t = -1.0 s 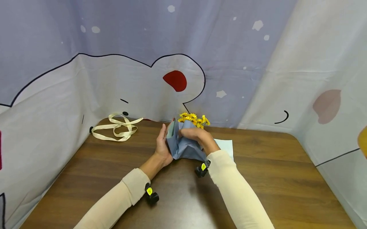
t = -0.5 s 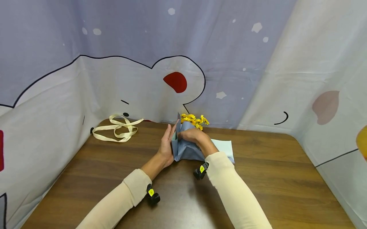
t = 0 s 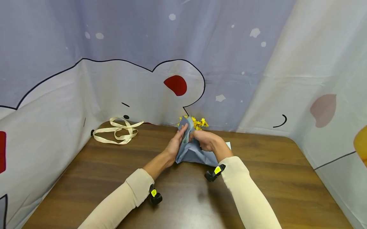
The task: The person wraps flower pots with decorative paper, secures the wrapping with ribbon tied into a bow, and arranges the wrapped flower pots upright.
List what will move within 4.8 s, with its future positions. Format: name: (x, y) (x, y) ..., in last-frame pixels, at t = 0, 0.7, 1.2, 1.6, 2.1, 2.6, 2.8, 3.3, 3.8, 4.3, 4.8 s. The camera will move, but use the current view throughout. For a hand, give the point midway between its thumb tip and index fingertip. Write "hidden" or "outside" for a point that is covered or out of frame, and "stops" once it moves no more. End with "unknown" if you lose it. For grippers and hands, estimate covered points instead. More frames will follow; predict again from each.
blue and mint wrapping paper: (193, 151) (197, 154) (200, 156) (203, 153) (202, 151) (205, 149) (207, 149) stops
left hand: (185, 126) (191, 130) (195, 133) (196, 134) (194, 134) (195, 135) (195, 135) (189, 135) (192, 134) (204, 144) (205, 145)
right hand: (190, 137) (198, 143) (197, 135) (193, 123) (204, 128) (221, 153) (224, 151) (224, 150) (221, 143) (215, 137) (215, 139)

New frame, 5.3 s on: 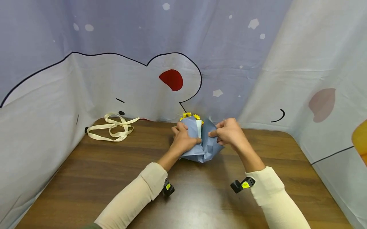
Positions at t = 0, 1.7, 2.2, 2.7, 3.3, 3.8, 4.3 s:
blue and mint wrapping paper: (202, 143) (192, 143) (192, 142) (192, 130) (189, 142) (190, 142) (188, 145)
yellow flowers: (193, 117) (197, 121) (198, 121) (197, 120) (202, 122) (202, 121) (198, 120)
left hand: (194, 133) (188, 125) (181, 119) (202, 144) (181, 158) (181, 152) (182, 139)
right hand: (209, 133) (192, 141) (194, 141) (194, 144) (190, 141) stops

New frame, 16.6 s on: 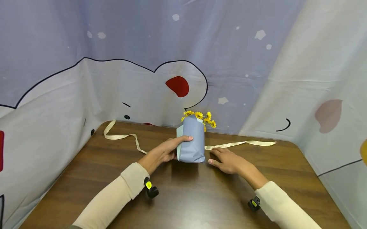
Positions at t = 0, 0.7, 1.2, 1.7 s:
yellow flowers: (199, 117) (201, 125) (202, 126) hidden
cream satin ribbon: (209, 148) (209, 151) (227, 149) (227, 149)
right hand: (209, 155) (208, 151) (196, 150) unknown

